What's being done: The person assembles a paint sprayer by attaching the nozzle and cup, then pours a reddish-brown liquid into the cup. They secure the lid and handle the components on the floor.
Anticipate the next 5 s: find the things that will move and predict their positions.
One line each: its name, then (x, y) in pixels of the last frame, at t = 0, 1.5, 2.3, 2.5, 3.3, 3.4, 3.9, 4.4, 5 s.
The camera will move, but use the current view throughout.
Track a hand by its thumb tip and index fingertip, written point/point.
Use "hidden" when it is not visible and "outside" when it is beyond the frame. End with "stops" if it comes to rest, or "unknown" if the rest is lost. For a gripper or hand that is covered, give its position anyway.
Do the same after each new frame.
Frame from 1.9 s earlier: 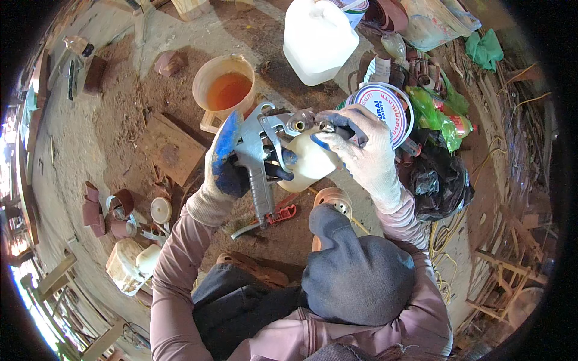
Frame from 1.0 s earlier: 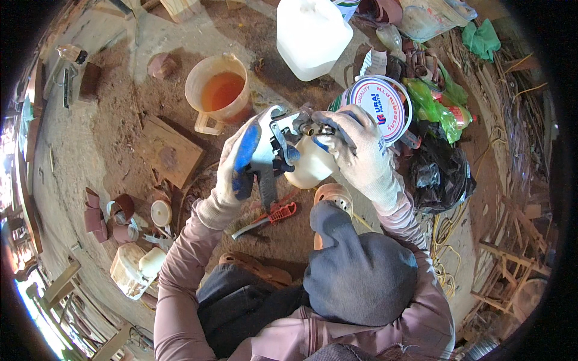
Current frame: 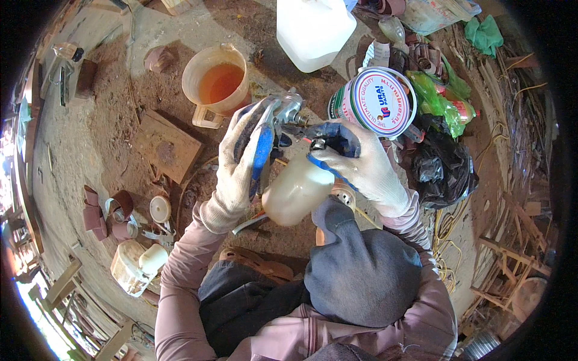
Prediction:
silver metal spray gun: (278, 122) (301, 135) (278, 139) (278, 142) (273, 141) (273, 141) (291, 132) (299, 127) (277, 140)
white plastic sprayer cup: (297, 189) (320, 149) (329, 167) (332, 166) (316, 179) (317, 183) (312, 174) (313, 184) (319, 187)
left hand: (262, 136)/(271, 106) (288, 125)/(292, 98) (255, 113)/(287, 109) (251, 119)/(280, 114) (250, 117)/(275, 109) (248, 116)/(277, 110) (285, 138)/(287, 105) (299, 159)/(293, 111) (253, 124)/(271, 112)
right hand: (314, 154)/(316, 134) (337, 119)/(337, 110) (347, 139)/(332, 117) (350, 143)/(334, 121) (330, 134)/(332, 128) (330, 138)/(332, 129) (324, 135)/(329, 124) (326, 133)/(325, 130) (328, 140)/(329, 130)

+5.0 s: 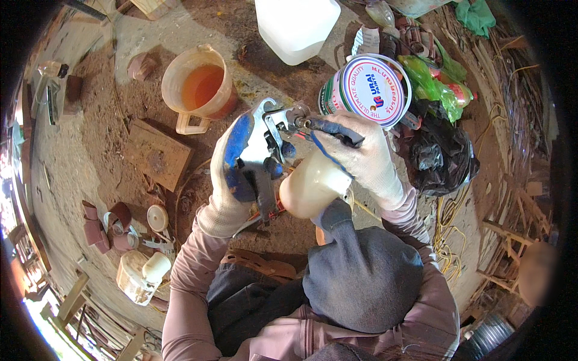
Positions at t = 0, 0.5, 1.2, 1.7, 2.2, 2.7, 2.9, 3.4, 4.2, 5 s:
silver metal spray gun: (263, 143) (260, 144) (264, 132) (252, 127) (136, 194) (134, 262) (135, 268) (151, 269) (144, 242) (114, 239)
white plastic sprayer cup: (313, 185) (323, 172) (332, 165) (336, 161) (392, 86) (404, 78) stops
small thin metal tool: hidden hidden hidden hidden hidden hidden hidden hidden (138, 218) (134, 197)
left hand: (235, 129)/(255, 113) (235, 117)/(272, 109) (238, 113)/(271, 98) (212, 115)/(251, 91) (105, 191)/(123, 172) (118, 272)/(118, 255) (121, 279)/(123, 264) (138, 281)/(131, 270) (123, 243)/(129, 218) (117, 241)/(102, 221)
right hand: (317, 138)/(318, 127) (327, 131)/(328, 119) (339, 129)/(340, 118) (342, 127)/(349, 111) (416, 64)/(400, 48) (398, 44)/(394, 18) (304, 135)/(293, 117) (265, 156)/(263, 149) (138, 211)/(132, 203) (140, 192)/(129, 192)

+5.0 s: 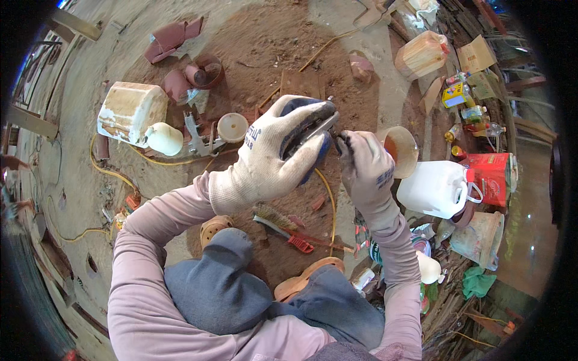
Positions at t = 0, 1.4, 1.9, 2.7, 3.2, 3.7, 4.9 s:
silver metal spray gun: (309, 126) (323, 118) (296, 131) (341, 123) (418, 105) (400, 105) (433, 130)
small thin metal tool: (335, 138) (349, 141) (353, 139) (358, 137) (415, 122) (452, 164) (423, 148)
left hand: (320, 139)/(327, 108) (328, 127)/(337, 114) (286, 97)/(311, 102) (341, 133)/(352, 107) (416, 113)/(425, 92) (388, 69)/(407, 75) (428, 138)/(434, 119)
right hand: (342, 145)/(345, 134) (359, 153)/(362, 149) (369, 151)/(365, 152) (360, 146)/(358, 149) (412, 134)/(407, 139) (466, 169)/(454, 165) (416, 161)/(418, 154)

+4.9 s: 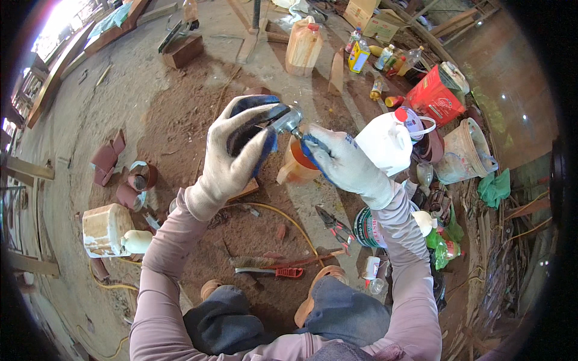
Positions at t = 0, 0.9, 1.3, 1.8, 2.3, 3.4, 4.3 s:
silver metal spray gun: (275, 125) (269, 134) (281, 128) (268, 139) (261, 140) (265, 142) (266, 145)
left hand: (268, 137)/(277, 113) (255, 120)/(274, 108) (279, 144)/(281, 114) (253, 129)/(273, 113) (231, 130)/(254, 121) (244, 127)/(265, 109) (241, 128)/(261, 123)
right hand: (304, 152)/(303, 145) (319, 148)/(321, 139) (314, 156)/(320, 151) (307, 143)/(314, 151) (323, 137)/(328, 134) (310, 136)/(313, 135) (312, 143)/(318, 142)

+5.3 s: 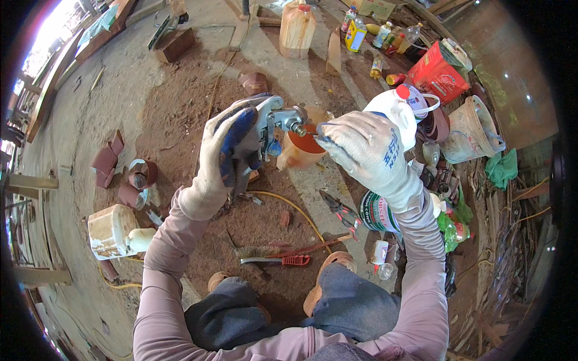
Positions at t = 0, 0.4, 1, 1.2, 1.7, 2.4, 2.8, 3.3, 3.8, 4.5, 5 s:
silver metal spray gun: (264, 129) (272, 117) (262, 128) (262, 128) (266, 125) (260, 134) (260, 135) (239, 129) (209, 176) (201, 131) (269, 108)
small thin metal tool: (312, 134) (305, 132) (297, 127) (308, 119) (309, 123) (300, 117) (295, 122) (329, 145) (324, 178) (317, 189) (312, 196)
left hand: (245, 117)/(269, 104) (266, 122)/(275, 107) (248, 114)/(267, 107) (242, 113)/(263, 97) (253, 116)/(272, 100) (240, 118)/(263, 107) (242, 120)/(262, 106) (236, 143)/(240, 122) (214, 190)/(212, 173) (173, 117)/(204, 98) (234, 92)/(263, 82)
right hand: (328, 150)/(327, 133) (328, 155)/(317, 140) (306, 131)/(305, 128) (323, 121)/(322, 113) (323, 143)/(320, 129) (306, 123)/(310, 125) (303, 124)/(307, 126) (337, 152)/(338, 143) (329, 183)/(330, 173) (314, 196)/(317, 185) (323, 201)/(321, 188)

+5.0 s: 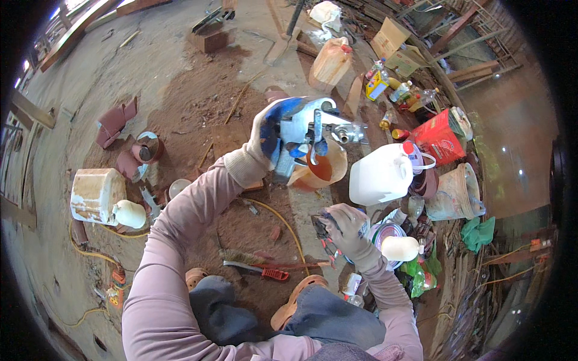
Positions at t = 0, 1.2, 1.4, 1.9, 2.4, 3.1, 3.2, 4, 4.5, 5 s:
silver metal spray gun: (303, 129) (299, 143) (299, 144) (287, 150) (293, 145) (292, 154) (293, 157) (300, 155) (245, 139) (217, 149)
small thin metal tool: (316, 216) (341, 147) (338, 149) (326, 161) (340, 158) (323, 170) (315, 172) (315, 168) (315, 194) hidden
left hand: (280, 104)/(304, 105) (283, 121)/(306, 114) (288, 120)/(311, 115) (285, 121)/(301, 127) (285, 132)/(298, 123) (296, 138)/(308, 132) (299, 143)/(307, 143) (299, 150)/(304, 147) (236, 114)/(255, 113) (222, 144)/(225, 143)
right hand: (325, 222)/(326, 210) (343, 159)/(350, 157) (339, 159)/(346, 156) (331, 169)/(338, 162) (342, 171)/(350, 165) (329, 170)/(332, 165) (319, 179)/(325, 174) (321, 166)/(325, 169) (318, 199)/(324, 193) (305, 224)/(308, 219)

